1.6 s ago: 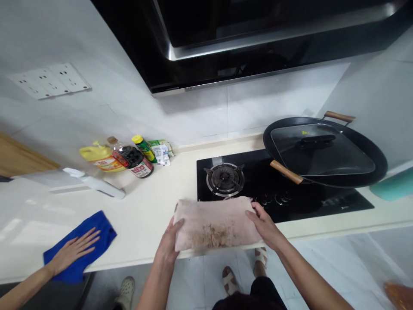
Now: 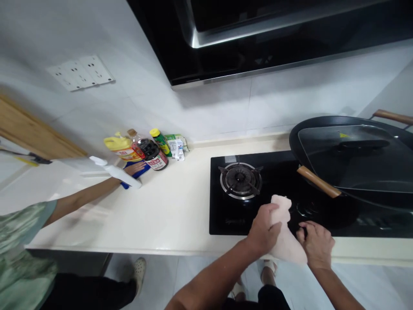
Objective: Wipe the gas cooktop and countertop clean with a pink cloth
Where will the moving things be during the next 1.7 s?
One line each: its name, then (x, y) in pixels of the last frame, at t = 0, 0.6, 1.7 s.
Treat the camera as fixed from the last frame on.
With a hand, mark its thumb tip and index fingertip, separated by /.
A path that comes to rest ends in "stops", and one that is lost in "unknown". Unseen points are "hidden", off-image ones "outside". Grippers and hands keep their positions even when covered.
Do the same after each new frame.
pink cloth: (284, 232) (242, 221) (197, 193)
left hand: (275, 226)/(274, 207) (249, 225)/(245, 206) (197, 187)/(196, 185)

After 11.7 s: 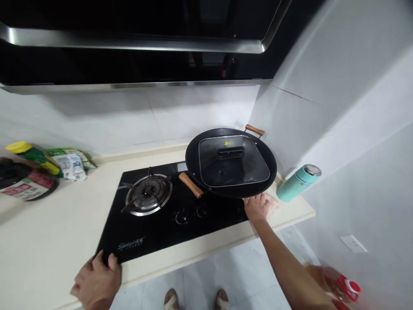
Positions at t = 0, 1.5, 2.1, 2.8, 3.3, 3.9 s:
pink cloth: (268, 203) hidden hidden (191, 195) (169, 221) (166, 225)
left hand: (113, 253)/(103, 254) (109, 262)/(104, 258) (109, 265)/(105, 259) (110, 264)/(107, 257) (115, 261)/(115, 250) (94, 265)/(95, 256)

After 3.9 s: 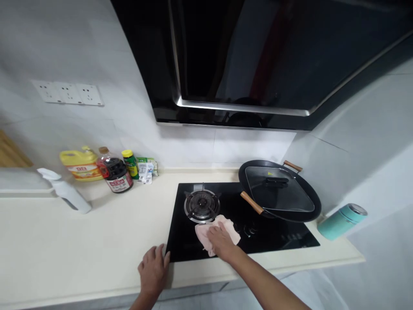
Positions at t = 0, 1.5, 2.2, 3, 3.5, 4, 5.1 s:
pink cloth: (217, 233) (242, 211) (260, 258) (241, 222) (236, 259) (299, 239) (233, 192)
right hand: (213, 249)/(206, 237) (249, 212)/(245, 210) (261, 260)/(259, 255) (233, 229)/(237, 215) (247, 281)/(238, 255) (300, 247)/(298, 237) (232, 194)/(232, 188)

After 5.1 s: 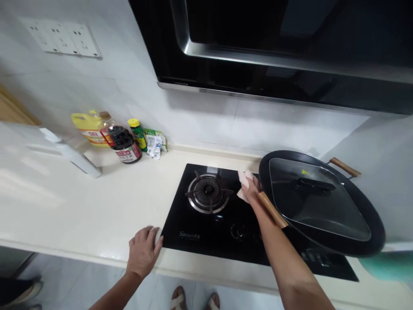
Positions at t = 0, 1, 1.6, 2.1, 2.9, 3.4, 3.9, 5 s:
pink cloth: (246, 184) (206, 233) (333, 273) (314, 272) (123, 270) (144, 254) (140, 252) (275, 269)
left hand: (159, 236)/(158, 229) (159, 235)/(158, 228) (160, 233)/(157, 227) (161, 235)/(158, 228) (107, 246)/(119, 243) (123, 263)/(132, 253) (71, 270)/(80, 262) unknown
right hand: (245, 187)/(246, 180) (193, 254)/(197, 236) (329, 277)/(340, 272) (301, 276)/(314, 274) (123, 275)/(126, 256) (170, 258)/(170, 246) (134, 269)/(134, 254) (280, 288)/(273, 269)

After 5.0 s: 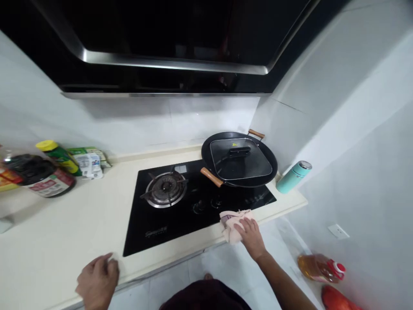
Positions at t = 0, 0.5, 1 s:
pink cloth: (235, 224) (277, 206) (258, 195)
right hand: (241, 235)/(233, 225) (285, 214)/(277, 206) (259, 194)/(261, 188)

